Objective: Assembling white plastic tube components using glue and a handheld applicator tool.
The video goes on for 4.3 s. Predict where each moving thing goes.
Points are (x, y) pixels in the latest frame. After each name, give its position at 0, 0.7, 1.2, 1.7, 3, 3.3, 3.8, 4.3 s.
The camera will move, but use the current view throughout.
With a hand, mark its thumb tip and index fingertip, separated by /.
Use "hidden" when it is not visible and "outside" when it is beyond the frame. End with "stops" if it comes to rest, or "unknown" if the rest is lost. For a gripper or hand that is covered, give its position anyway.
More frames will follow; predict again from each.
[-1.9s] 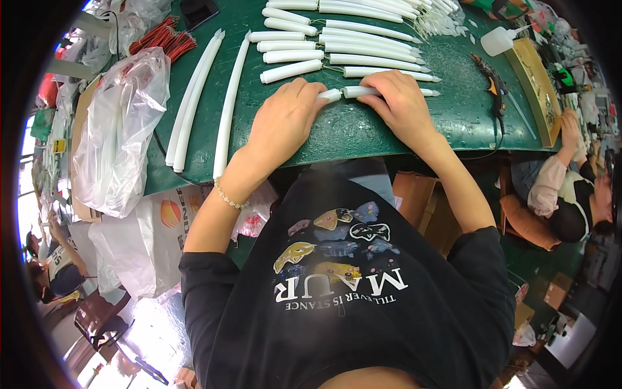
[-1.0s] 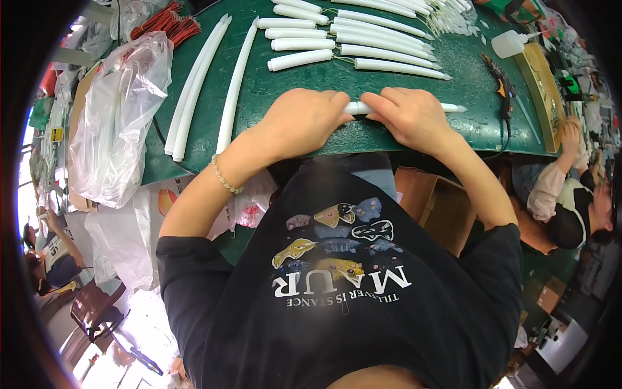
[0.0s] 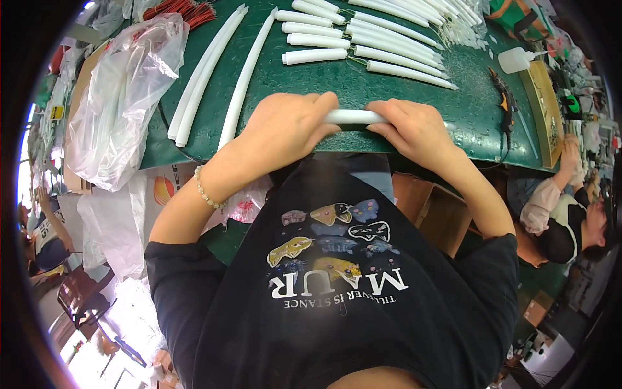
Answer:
white plastic taper candle: (358, 117) (355, 119) (204, 70) (235, 72) stops
white plastic taper candle: (371, 66) (371, 66) (370, 65) (368, 67) (363, 83) (365, 87) (370, 86) (371, 91)
left hand: (335, 125)/(322, 114) (337, 132)/(326, 120) (196, 103)/(192, 82) (320, 63)/(315, 50) (351, 94)/(351, 78) (360, 105)/(356, 88) (363, 96)/(363, 87) (341, 99)/(336, 74)
right hand: (376, 126)/(372, 107) (373, 127)/(364, 107) (404, 75)/(405, 58) (384, 76)/(388, 62) (380, 90)/(384, 78) (381, 94)/(384, 81) (380, 95)/(383, 83) (384, 98)/(387, 86)

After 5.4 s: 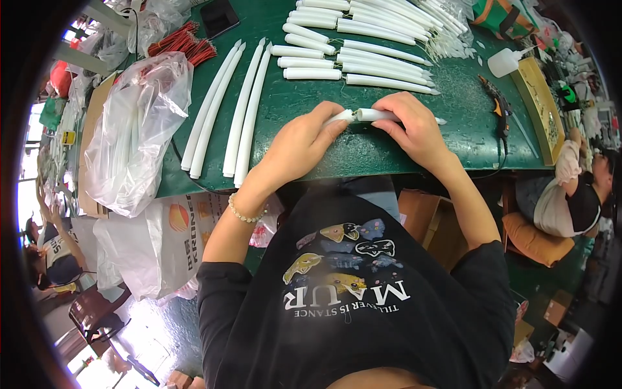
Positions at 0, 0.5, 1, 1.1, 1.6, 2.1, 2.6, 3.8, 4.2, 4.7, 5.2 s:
white plastic taper candle: (362, 115) (362, 116) (358, 122) (358, 121) (358, 122) (359, 127) (359, 132) (356, 138) (352, 135) stops
left hand: (342, 121)/(338, 113) (342, 120)/(340, 123) (341, 130)/(339, 118) (342, 131)/(339, 116) (339, 131)/(345, 119) (342, 136)/(348, 125) (343, 137)/(342, 132) (344, 150)/(338, 139) (341, 149)/(333, 135) (343, 150)/(329, 141) (341, 149)/(328, 138)

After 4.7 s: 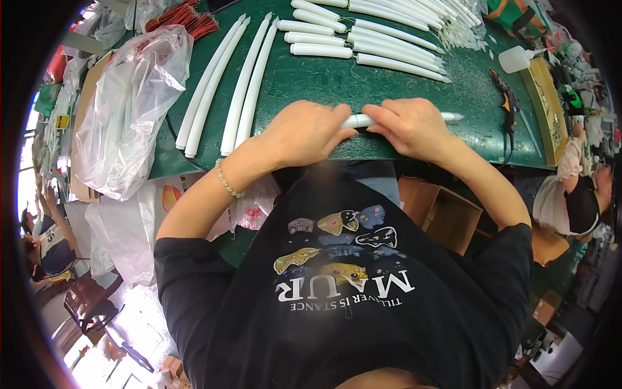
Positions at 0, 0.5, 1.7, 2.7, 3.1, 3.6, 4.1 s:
white plastic taper candle: (360, 121) (356, 120) (200, 90) (212, 86) stops
white plastic taper candle: (361, 59) (361, 59) (361, 59) (357, 62) (361, 69) (368, 79) (368, 79)
white plastic taper candle: (358, 47) (358, 47) (358, 47) (355, 51) (360, 58) (369, 66) (369, 66)
white plastic taper candle: (352, 37) (352, 37) (352, 37) (351, 42) (356, 49) (364, 55) (364, 55)
white plastic taper candle: (356, 30) (356, 30) (356, 30) (354, 35) (358, 42) (365, 47) (365, 47)
white plastic taper candle: (360, 22) (360, 22) (360, 22) (357, 29) (362, 34) (369, 38) (369, 38)
left hand: (349, 132)/(335, 122) (347, 131)/(334, 119) (203, 114)/(190, 95) (310, 16)/(306, 11) (314, 26)/(313, 26) (324, 39)/(324, 34) (323, 48)/(319, 28)
right hand: (373, 130)/(366, 111) (368, 127)/(364, 108) (383, 73)/(390, 37) (369, 73)/(367, 31) (376, 80)/(369, 39) (408, 72)/(411, 36) (511, 56)/(520, 59)

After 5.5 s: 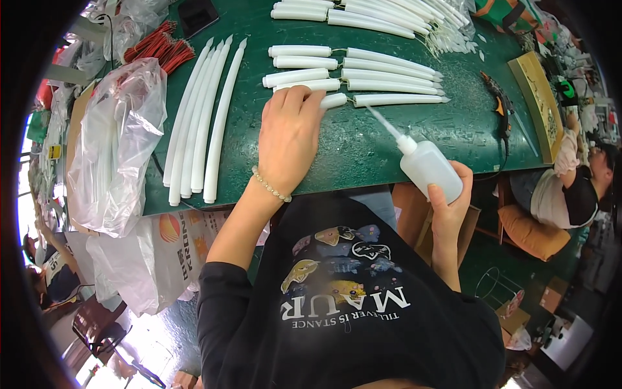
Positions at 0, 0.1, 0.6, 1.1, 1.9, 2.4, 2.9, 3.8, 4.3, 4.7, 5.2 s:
translucent glue squeeze bottle: (428, 169) (430, 168) (437, 166) (437, 163) (438, 164) (431, 152) (432, 150) (420, 133) (427, 126) (426, 118) (419, 108)
right hand: (430, 180)/(445, 159) (434, 179)/(448, 158) (449, 182)/(458, 155) (449, 176)/(460, 152) (447, 178)/(459, 154) (442, 165)/(456, 141) (439, 162)/(454, 139) (428, 145)/(445, 123) (432, 135)/(453, 117) (435, 126)/(451, 110) (428, 116)/(444, 99)

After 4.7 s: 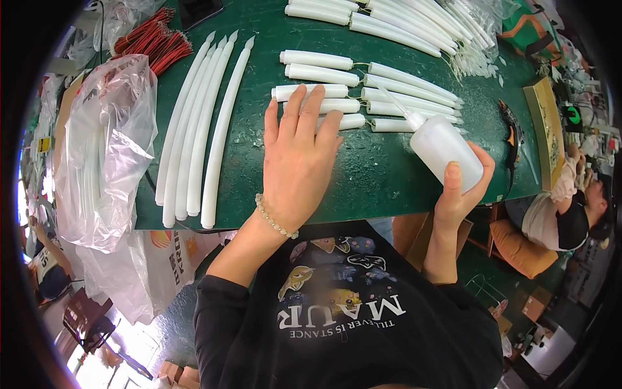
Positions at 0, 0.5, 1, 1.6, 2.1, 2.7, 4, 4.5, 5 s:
white plastic taper candle: (376, 124) (376, 124) (376, 124) (378, 124) (374, 122) (373, 160) (363, 166) (351, 182) (183, 137)
translucent glue squeeze bottle: (445, 152) (439, 141) (520, 131) (523, 79) (528, 84) stops
left hand: (334, 140)/(333, 115) (330, 140)/(335, 113) (332, 141)/(337, 112) (330, 131)/(337, 111) (339, 135)/(337, 115) (348, 174)/(344, 158) (350, 176)/(336, 166) (336, 190)/(324, 178) (182, 163)/(171, 147)
right hand: (453, 163)/(469, 142) (447, 151)/(463, 130) (518, 153)/(508, 120) (515, 74)/(521, 74) (391, 134)/(396, 114) (387, 163)/(387, 147) (377, 172)/(370, 155) (372, 179)/(366, 160) (391, 110)/(391, 84)

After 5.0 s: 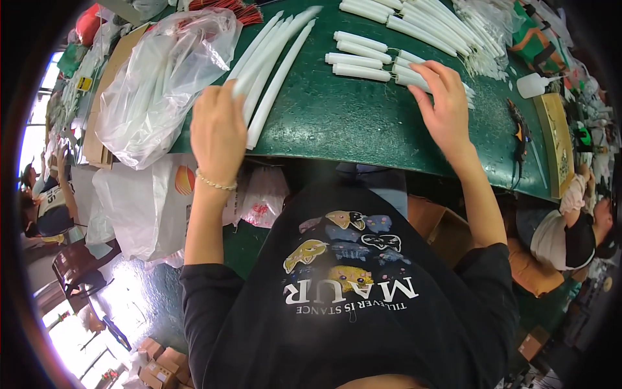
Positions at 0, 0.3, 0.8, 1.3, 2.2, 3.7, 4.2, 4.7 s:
white plastic taper candle: (251, 70) (264, 71) (271, 81) stops
white plastic taper candle: (399, 79) (397, 80) (393, 90) (394, 100) (395, 105) (395, 110) (392, 131) (393, 120)
left hand: (239, 96)/(233, 82) (261, 87)/(260, 67) (367, 87)/(364, 79) (373, 109)/(369, 95) (376, 115)/(374, 97) (380, 113)/(373, 103) (379, 136)/(374, 128) (380, 130)/(368, 118)
right hand: (413, 87)/(414, 64) (418, 93)/(423, 81) (408, 95)/(414, 86) (407, 111)/(409, 96) (400, 112)/(406, 107) (405, 119)/(407, 106) (403, 138)/(402, 123) (403, 129)/(403, 110)

